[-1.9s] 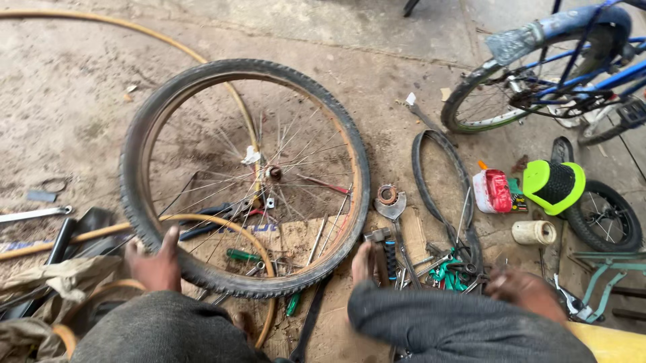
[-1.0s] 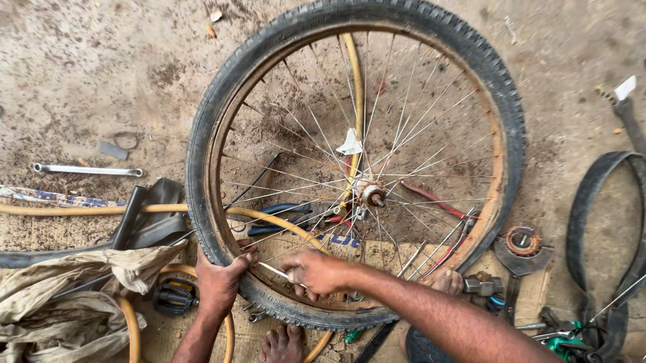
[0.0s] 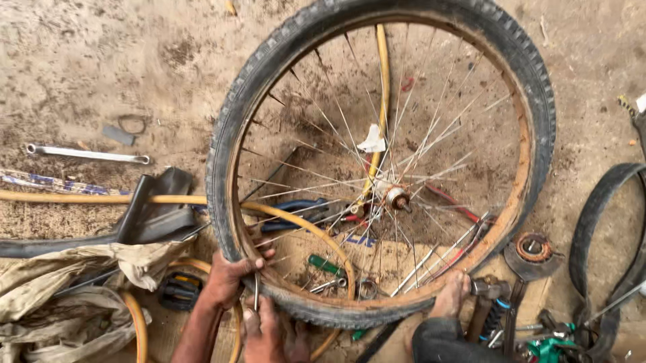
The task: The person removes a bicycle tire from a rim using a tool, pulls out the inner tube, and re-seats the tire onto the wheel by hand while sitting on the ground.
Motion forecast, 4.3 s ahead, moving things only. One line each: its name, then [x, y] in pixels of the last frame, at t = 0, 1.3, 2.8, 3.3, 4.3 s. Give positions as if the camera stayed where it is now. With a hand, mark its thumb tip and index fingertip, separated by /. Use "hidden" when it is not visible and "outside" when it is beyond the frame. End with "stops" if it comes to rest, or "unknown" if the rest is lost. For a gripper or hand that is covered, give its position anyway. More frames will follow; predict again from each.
bicycle wheel with rusty rim and black tire: [381, 156] [387, 156] [387, 153] [384, 158] [399, 159]
thin metal tire lever: [256, 293] [257, 321] [299, 300] [303, 315] [328, 305]
left hand: [261, 263]/[254, 237] [273, 244]/[266, 237] [286, 291]/[283, 273] [291, 283]/[270, 270] [296, 278]/[271, 266]
right hand: [252, 324]/[257, 311] [275, 298]/[274, 291] [307, 336]/[308, 340] [312, 342]/[309, 344] [358, 308]/[364, 306]

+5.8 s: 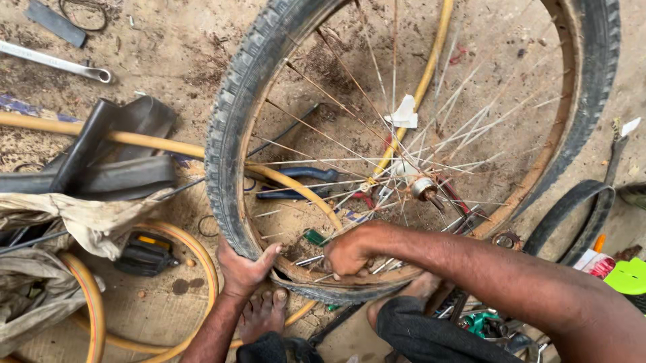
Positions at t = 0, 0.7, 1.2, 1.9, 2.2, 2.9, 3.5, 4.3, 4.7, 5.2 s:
bicycle wheel with rusty rim and black tire: [411, 123] [408, 118] [413, 120] [355, 108] [373, 148] [390, 137] [383, 133] [392, 132] [381, 141] [348, 170]
thin metal tire lever: [323, 278] [317, 268] [312, 262] [303, 296] [228, 283] [264, 252] [298, 265] [289, 280] [271, 296] [257, 317]
left hand: [278, 248]/[242, 226] [279, 245]/[242, 217] [282, 249]/[246, 221] [261, 235]/[216, 221] [242, 207]/[204, 193] [239, 209]/[202, 199] [237, 205]/[206, 192] [245, 209]/[215, 195] [241, 222]/[218, 207] [238, 273]/[218, 265]
right hand: [351, 280]/[357, 281] [352, 279]/[353, 275] [342, 283]/[343, 278] [304, 313]/[300, 315] [222, 285]/[220, 296] [280, 267]/[269, 259] [339, 271]/[323, 262] [301, 295]/[299, 290] [257, 309]/[256, 306] [256, 330]/[258, 325]

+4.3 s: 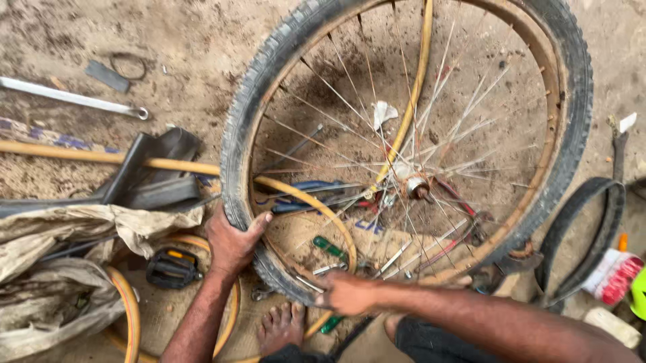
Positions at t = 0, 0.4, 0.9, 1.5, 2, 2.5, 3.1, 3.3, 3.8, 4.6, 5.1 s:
bicycle wheel with rusty rim and black tire: [406, 143] [397, 154] [375, 193] [388, 231] [384, 229] [394, 244] [387, 226] [392, 232] [387, 244] [359, 199] [393, 227]
thin metal tire lever: [309, 284] [292, 299] [279, 319] outside outside [277, 236] [281, 259] [289, 281] [362, 299] [445, 319] [408, 311]
left hand: [270, 214]/[243, 202] [266, 226]/[245, 213] [263, 273]/[245, 266] [193, 250]/[218, 233] [206, 229]/[259, 252] [209, 250]/[244, 239] [201, 235]/[225, 213] [200, 242]/[225, 218] [163, 228]/[189, 196] [229, 260]/[176, 249] [232, 245]/[185, 231]
right hand: [320, 299]/[318, 295] [279, 311]/[277, 309] [278, 331]/[280, 326] outside outside [271, 250]/[256, 261] [279, 274]/[275, 279] [287, 305]/[281, 296] outside/[362, 344] [444, 316]/[433, 307] [402, 324]/[394, 311]

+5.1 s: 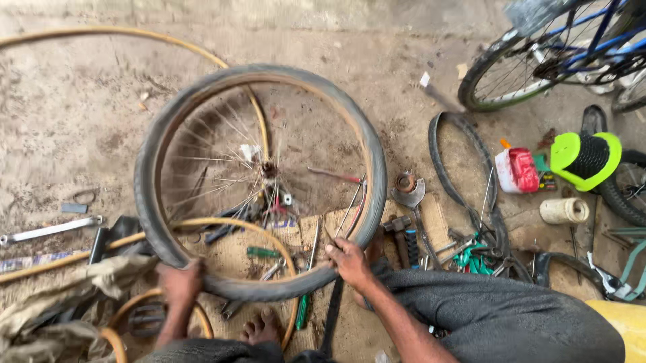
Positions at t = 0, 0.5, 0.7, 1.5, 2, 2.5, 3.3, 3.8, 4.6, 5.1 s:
bicycle wheel with rusty rim and black tire: [260, 183] [262, 194] [262, 200] [264, 218] stops
thin metal tire lever: [332, 239] [352, 289] [355, 306] hidden hidden hidden hidden hidden [353, 340] [353, 340]
inflated gray inner tube: hidden hidden hidden outside outside hidden hidden hidden [384, 75] [429, 85]
left hand: [200, 257]/[170, 264] [189, 255]/[151, 261] [177, 245]/[135, 243] outside outside unknown
right hand: [330, 248]/[327, 246] [361, 300]/[364, 304] [372, 305]/[374, 302] [380, 261]/[378, 236] [363, 196]/[367, 176] [390, 181]/[394, 162] [394, 175]/[397, 154] [512, 233]/[504, 199] outside/[307, 323] unknown

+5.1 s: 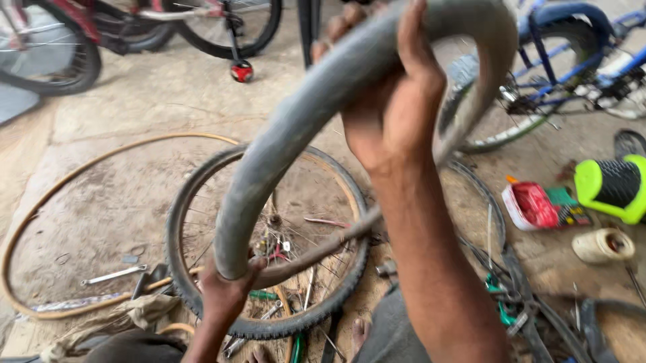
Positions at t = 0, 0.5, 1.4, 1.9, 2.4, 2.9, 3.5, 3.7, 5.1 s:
bicycle wheel with rusty rim and black tire: [268, 240] [268, 240] [268, 240] [268, 240] [268, 240] [268, 240] [268, 240] [268, 240] [283, 222]
inflated gray inner tube: [363, 141] [348, 165] [317, 164] [338, 165] [332, 166] [329, 166] [327, 169] [321, 171] [282, 235]
left hand: [265, 266]/[240, 246] [249, 261]/[220, 237] [235, 281]/[207, 265] [244, 282]/[213, 253] [241, 289]/[215, 261] [239, 288]/[211, 261] [238, 291]/[213, 265] [231, 290]/[210, 272] [202, 282]/[190, 291]
right hand: [390, 34]/[351, 44] [424, 75]/[374, 80] [269, 279]/[256, 275] [248, 283]/[225, 276] [233, 291]/[237, 282] [243, 281]/[242, 275] [246, 277]/[249, 288] [257, 262]/[260, 269] [419, 313]/[413, 297]

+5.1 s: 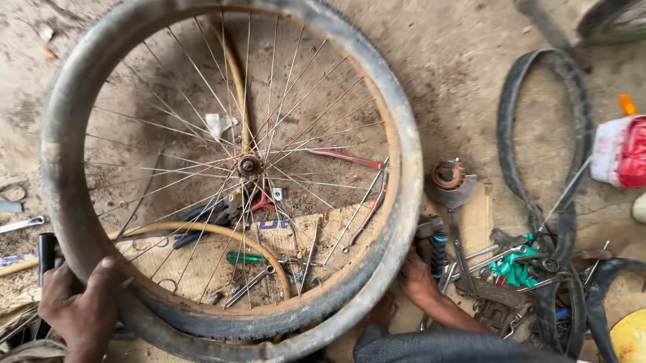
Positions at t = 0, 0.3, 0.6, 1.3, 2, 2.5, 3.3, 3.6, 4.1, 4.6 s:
bicycle wheel with rusty rim and black tire: [234, 166] [236, 155] [249, 173] [250, 195] [220, 174] [240, 167] [240, 167] [238, 167] [243, 180] [224, 191]
inflated gray inner tube: [232, 176] [241, 163] [257, 184] [258, 204] [234, 178] [211, 178] [224, 156] [244, 146] [232, 148] [224, 155]
left hand: [110, 264]/[93, 277] [113, 262]/[105, 260] [133, 255]/[127, 264] [176, 280]/[165, 286] [149, 264]/[111, 260] [102, 199]/[90, 194] [154, 263]/[147, 261] [177, 316]/[173, 272] [173, 293]/[185, 266] [157, 294]/[167, 278]
right hand: [399, 271]/[395, 255] [393, 269]/[395, 254] [384, 261]/[383, 245] [404, 189]/[406, 175] [378, 202]/[384, 202] [394, 266]/[392, 259] [297, 247]/[289, 236] [280, 292]/[264, 272] [228, 267]/[222, 258] [231, 297]/[219, 296]

